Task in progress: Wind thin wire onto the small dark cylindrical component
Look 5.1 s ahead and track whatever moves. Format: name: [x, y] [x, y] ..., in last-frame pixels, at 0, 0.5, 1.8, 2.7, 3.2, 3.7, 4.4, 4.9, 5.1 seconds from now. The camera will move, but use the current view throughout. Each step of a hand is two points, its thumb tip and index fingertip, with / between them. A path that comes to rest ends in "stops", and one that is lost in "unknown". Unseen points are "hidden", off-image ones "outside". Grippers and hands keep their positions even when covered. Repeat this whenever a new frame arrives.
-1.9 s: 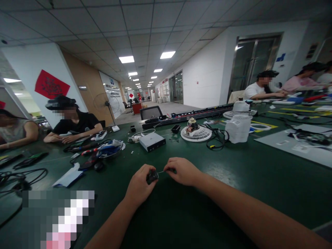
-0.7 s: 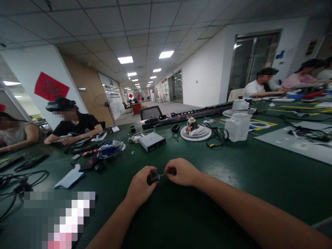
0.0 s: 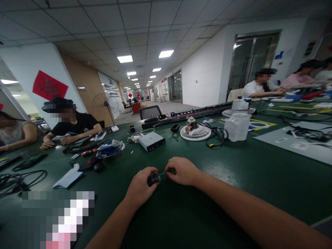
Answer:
left hand: [156, 183]/[158, 171] [157, 183]/[159, 171] [153, 179]/[154, 167] [160, 182]/[161, 169] [160, 182]/[158, 168] [161, 187]/[164, 176] [155, 180]/[156, 166] [156, 181]/[158, 166] [157, 180]/[159, 165]
right hand: [169, 174]/[166, 174] [170, 173]/[167, 172] [167, 179]/[168, 176] [165, 173]/[160, 172] [163, 174]/[159, 173] [164, 183]/[164, 176] [169, 171]/[164, 170] [170, 176]/[165, 176] [169, 172]/[165, 171]

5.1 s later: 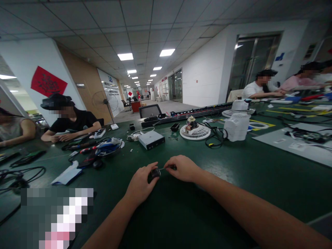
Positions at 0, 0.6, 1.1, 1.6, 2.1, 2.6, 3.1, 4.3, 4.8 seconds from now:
small dark cylindrical component: [155, 174] [155, 176] [154, 176] [154, 176] [154, 176] [149, 166] [156, 173] [153, 173] [152, 174]
left hand: [156, 178]/[158, 163] [156, 179]/[159, 164] [155, 180]/[158, 165] [155, 180]/[159, 166] [155, 179]/[158, 167] [150, 169]/[151, 160] [158, 178]/[157, 161] [155, 176]/[155, 163] [154, 178]/[156, 165]

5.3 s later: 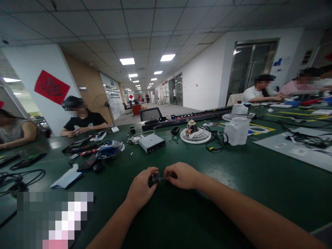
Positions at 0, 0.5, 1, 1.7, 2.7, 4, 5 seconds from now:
small thin screwdriver with dark handle: [169, 177] [172, 174] [170, 167] [167, 170] [169, 173] [172, 172] [168, 168]
left hand: [155, 184]/[158, 171] [150, 182]/[155, 170] [156, 185]/[160, 177] [162, 187]/[163, 177] [157, 183]/[158, 173] [120, 177]/[114, 182] [159, 184]/[156, 176]
right hand: [171, 180]/[166, 179] [170, 186]/[171, 180] [165, 175]/[161, 174] [162, 179]/[162, 179] [170, 176]/[165, 175] [172, 175]/[174, 176] [166, 175]/[167, 173]

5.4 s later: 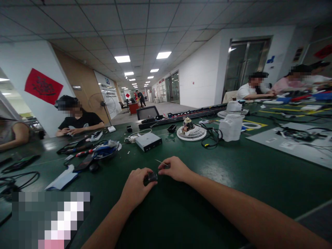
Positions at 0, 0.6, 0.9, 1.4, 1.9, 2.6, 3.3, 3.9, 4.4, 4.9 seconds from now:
small thin screwdriver with dark handle: [164, 164] [162, 165] [161, 162] [164, 168] [165, 171] [164, 171] [165, 163] [162, 167] [160, 169] [164, 170]
left hand: [155, 182]/[153, 174] [156, 185]/[157, 176] [153, 177]/[151, 171] [151, 180]/[151, 172] [153, 183]/[153, 174] [149, 180]/[150, 176] [157, 185]/[157, 176] [157, 186]/[159, 177] [156, 185]/[158, 177] [150, 180]/[150, 174]
right hand: [159, 173]/[158, 171] [156, 181]/[158, 175] [160, 167]/[155, 162] [165, 173]/[158, 172] [166, 174]/[160, 175] [164, 179]/[167, 177] [160, 172]/[157, 171] [157, 181]/[158, 176] [157, 181]/[158, 175] [163, 173]/[159, 172]

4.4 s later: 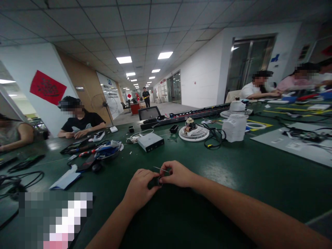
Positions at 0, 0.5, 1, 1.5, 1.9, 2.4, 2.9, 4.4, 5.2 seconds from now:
small dark cylindrical component: [155, 181] [150, 178] [152, 180] [149, 178] [149, 178] [154, 177] [153, 179] [149, 174] [150, 178]
left hand: [159, 186]/[161, 178] [152, 181]/[153, 174] [154, 183]/[156, 177] [152, 181]/[150, 174] [150, 180]/[151, 170] [153, 180]/[156, 175] [155, 183]/[157, 177] [147, 179]/[152, 174] [148, 181]/[154, 176]
right hand: [160, 182]/[161, 176] [166, 174]/[161, 173] [166, 177]/[161, 177] [167, 174]/[168, 174] [160, 174]/[160, 171] [161, 174]/[159, 171] [161, 178]/[161, 175] [164, 174]/[159, 173] [164, 177]/[160, 176]

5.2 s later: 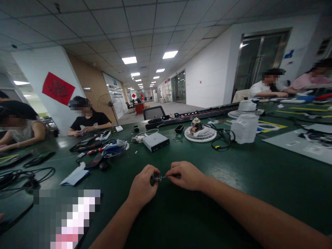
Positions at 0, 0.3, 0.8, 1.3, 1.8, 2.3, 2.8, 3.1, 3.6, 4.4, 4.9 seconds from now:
small thin screwdriver with dark handle: [171, 176] [171, 176] [172, 175] [172, 177] [175, 170] [171, 171] [173, 169] [173, 169] [173, 170] [169, 169] [172, 172]
left hand: [154, 181]/[160, 176] [153, 181]/[160, 176] [155, 183]/[162, 178] [156, 183]/[163, 177] [159, 184]/[165, 177] [158, 181]/[161, 173] [158, 180]/[161, 172] [159, 182]/[162, 174] [163, 184]/[165, 175] [162, 181]/[166, 174] [158, 180]/[160, 173]
right hand: [170, 177]/[165, 177] [170, 177]/[166, 177] [172, 176]/[170, 177] [172, 177]/[170, 179] [177, 175]/[176, 175] [167, 180]/[169, 174] [172, 171]/[169, 171] [168, 172]/[165, 169] [168, 175]/[167, 174] [167, 175]/[165, 172] [172, 174]/[167, 173]

